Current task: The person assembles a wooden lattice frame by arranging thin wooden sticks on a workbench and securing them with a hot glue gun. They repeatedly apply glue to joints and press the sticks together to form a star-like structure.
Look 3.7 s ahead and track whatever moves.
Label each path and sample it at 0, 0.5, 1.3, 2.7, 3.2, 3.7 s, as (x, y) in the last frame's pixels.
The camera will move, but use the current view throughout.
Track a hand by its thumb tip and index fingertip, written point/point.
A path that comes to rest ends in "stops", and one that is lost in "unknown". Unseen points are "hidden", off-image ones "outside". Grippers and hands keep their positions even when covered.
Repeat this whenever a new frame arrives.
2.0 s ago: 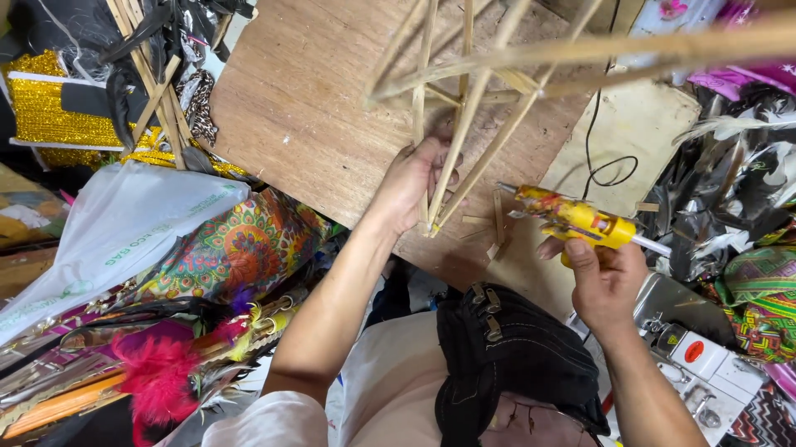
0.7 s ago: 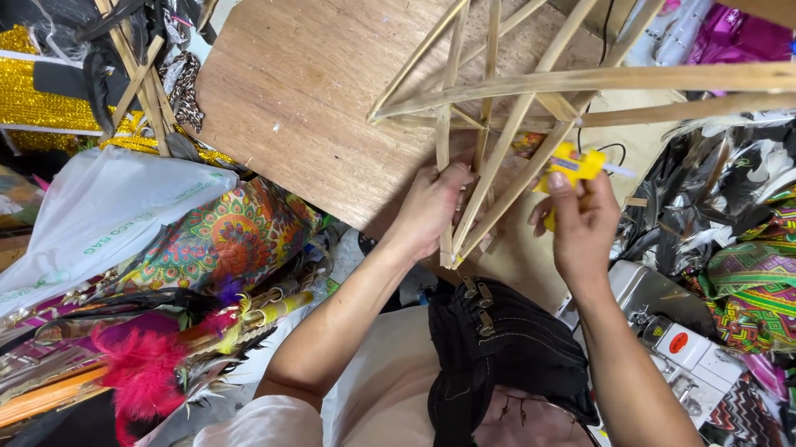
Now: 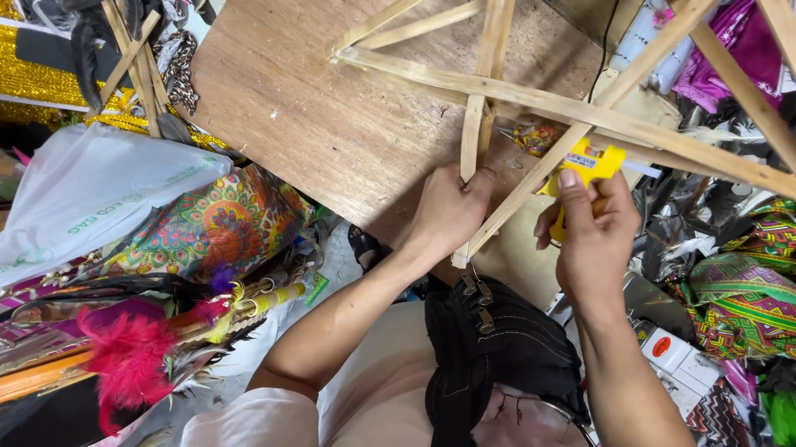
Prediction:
wooden star frame: (566, 62) (584, 64) (572, 52) (399, 24) (413, 22) (411, 20)
yellow hot glue gun: (575, 155) (574, 149) (571, 152) hidden (545, 160) (545, 160)
left hand: (492, 185)/(494, 212) (501, 178)/(498, 191) (485, 175)/(484, 185) (336, 86)/(371, 109) (345, 87)/(365, 96) (347, 84)/(366, 93)
right hand: (569, 171)/(566, 165) (561, 164)/(557, 165) (558, 165)/(555, 164) (514, 101)/(529, 90) (490, 66)/(489, 75) (488, 64)/(490, 74)

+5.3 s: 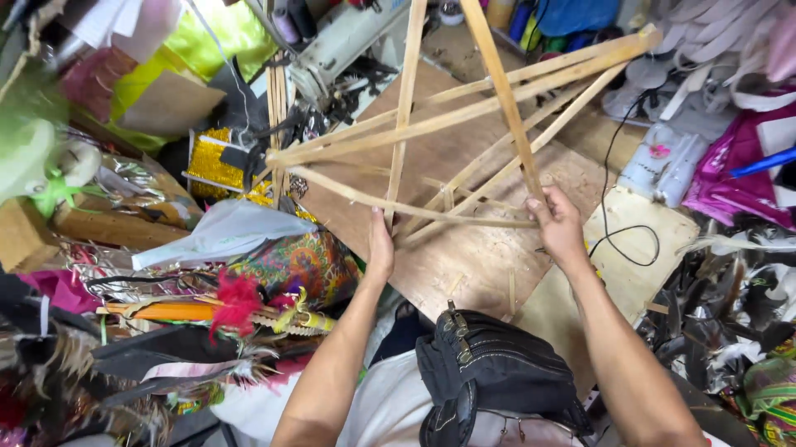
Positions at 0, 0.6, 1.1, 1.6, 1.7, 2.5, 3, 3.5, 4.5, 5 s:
wooden star frame: (458, 143) (514, 87) (576, 38) outside outside outside outside (573, 67) (529, 137) (521, 152)
left hand: (378, 203)/(392, 197) (420, 253)/(433, 230) (295, 159)/(342, 77) (311, 47)/(398, 72) outside/(391, 22) outside (393, 10)/outside (405, 105)/(466, 115) (408, 181)/(440, 176) (410, 196)/(421, 172)
right hand: (532, 200)/(529, 194) (697, 201)/(688, 194) unknown

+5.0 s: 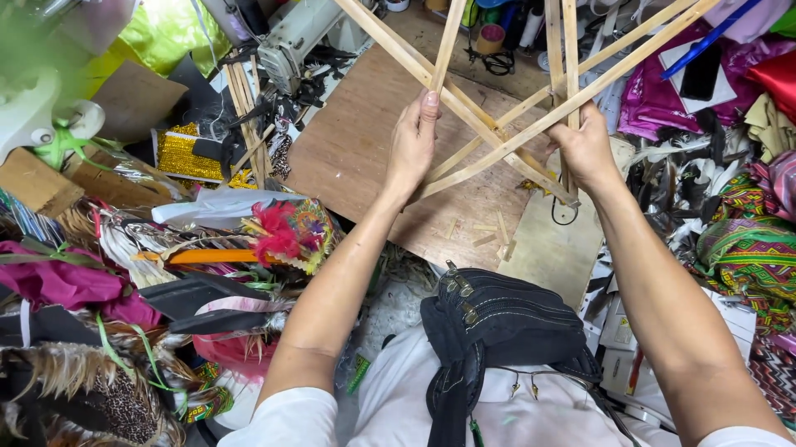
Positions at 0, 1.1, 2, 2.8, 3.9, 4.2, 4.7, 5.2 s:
wooden star frame: (506, 62) (487, 69) (441, 127) (427, 126) stops
left hand: (432, 97)/(428, 89) (413, 94)/(429, 106) (408, 191)/(405, 192) (423, 183)/(417, 188) (400, 199)/(401, 212) (404, 197)/(403, 215) (411, 193)/(410, 212) (412, 189)/(411, 206)
right hand: (544, 127)/(551, 104) (529, 131)/(534, 113) (479, 179)/(478, 174) (420, 188)/(420, 179) (405, 194)/(396, 198) (407, 197)/(402, 195) (413, 195)/(408, 194) (420, 189)/(416, 193)

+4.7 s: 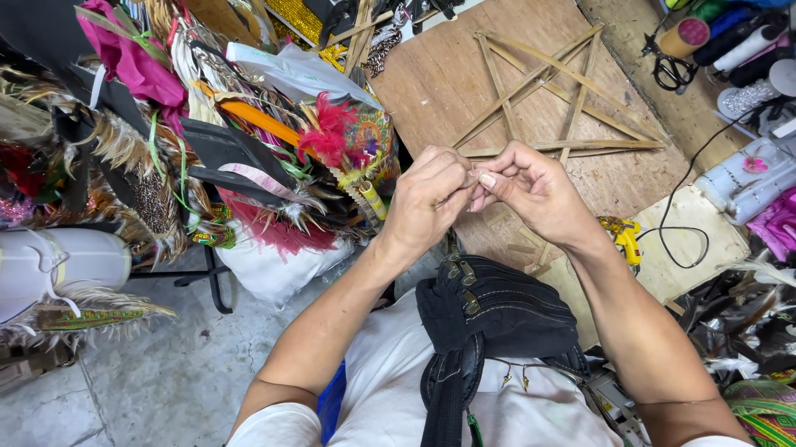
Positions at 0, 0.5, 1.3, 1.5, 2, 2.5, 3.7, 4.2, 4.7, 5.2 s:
wooden star frame: (544, 106) (544, 106) (544, 106) (544, 106) (544, 106) (544, 106) (554, 101) (554, 121) (573, 91) (619, 40)
short wooden stick: (499, 217) (499, 217) (499, 217) (499, 217) (499, 217) (499, 217) (499, 217) (499, 217) (533, 207) (576, 195)
left hand: (479, 175)/(466, 193) (484, 172)/(471, 189) (509, 155)/(493, 161) (525, 144)/(510, 152) (532, 145)/(514, 149) (546, 149)/(530, 155) (509, 89)/(504, 102) (481, 113)/(486, 110) (516, 115)/(529, 121) (556, 57)/(554, 80)
right hand: (481, 176)/(477, 172) (491, 175)/(485, 175) (524, 152)/(512, 156) (535, 143)/(533, 141) (535, 146)/(536, 141) (552, 142)/(547, 150) (555, 248)/(558, 251) (530, 249)/(529, 239) (509, 225)/(496, 215) (575, 201)/(571, 195)

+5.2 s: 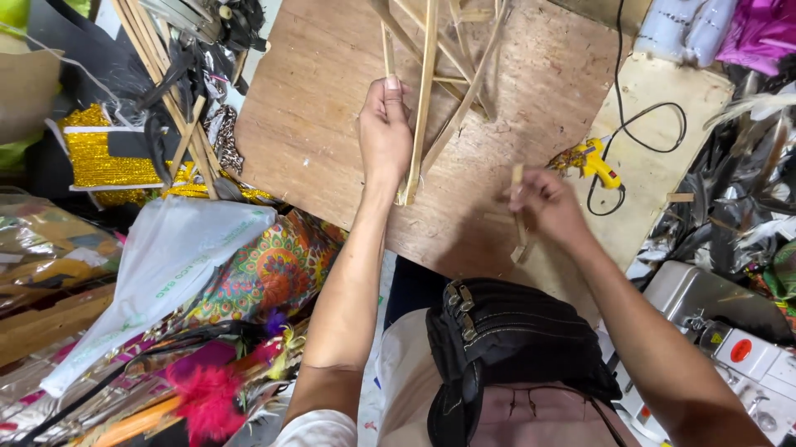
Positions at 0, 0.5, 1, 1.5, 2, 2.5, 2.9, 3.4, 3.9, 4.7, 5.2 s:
wooden star frame: (442, 56) (490, 61) (549, 73) (592, 79) (570, 65) (571, 66) (558, 55) (530, 49) (530, 50) (536, 53) (506, 49)
short wooden stick: (516, 186) (536, 61) (503, 114) (535, 105) (517, 95) (514, 103) (508, 96) (485, 84) (489, 82) (496, 93) (475, 72)
left hand: (392, 80)/(410, 96) (437, 130)/(434, 132) (483, 104)/(487, 72) (502, 104)/(510, 78) (472, 98)/(491, 79) (481, 104)/(497, 62) (470, 88)/(482, 69) (437, 90)/(459, 68) (465, 79)/(463, 62) (476, 61)/(485, 72) (449, 43)/(465, 55)
right hand: (519, 189)/(511, 186) (537, 75)/(531, 71) (506, 115)/(505, 108) (532, 101)/(524, 107) (515, 96)/(511, 99) (506, 89)/(502, 106) (496, 79)/(499, 92) (472, 76)/(476, 88) (474, 72)/(478, 72) (476, 86)/(479, 83) (466, 57)/(467, 50)

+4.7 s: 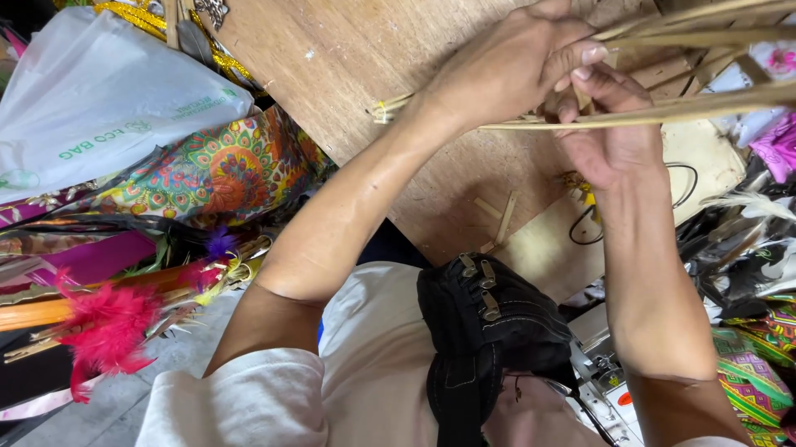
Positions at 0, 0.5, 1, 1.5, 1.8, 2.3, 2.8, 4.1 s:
wooden star frame: (641, 68) (608, 45) (645, 53) (633, 77) (627, 73) (622, 63) (614, 63) (630, 88)
short wooden stick: (582, 94) (578, 59) (594, 58) (574, 99) (570, 98) (564, 96) (555, 86) (567, 110)
left hand: (598, 51)/(587, 65) (579, 7)/(577, 30) (603, 13)/(594, 37) (573, 65)/(594, 38) (567, 71)/(593, 30) (551, 50)/(573, 26) (551, 44)/(567, 29) (572, 70)/(587, 46)
right hand: (568, 76)/(573, 75) (584, 37)/(588, 28) (597, 48)/(591, 56) (575, 76)/(567, 85) (568, 76)/(563, 86) (553, 77)/(557, 82) (548, 80)/(548, 86) (563, 97)/(550, 102)

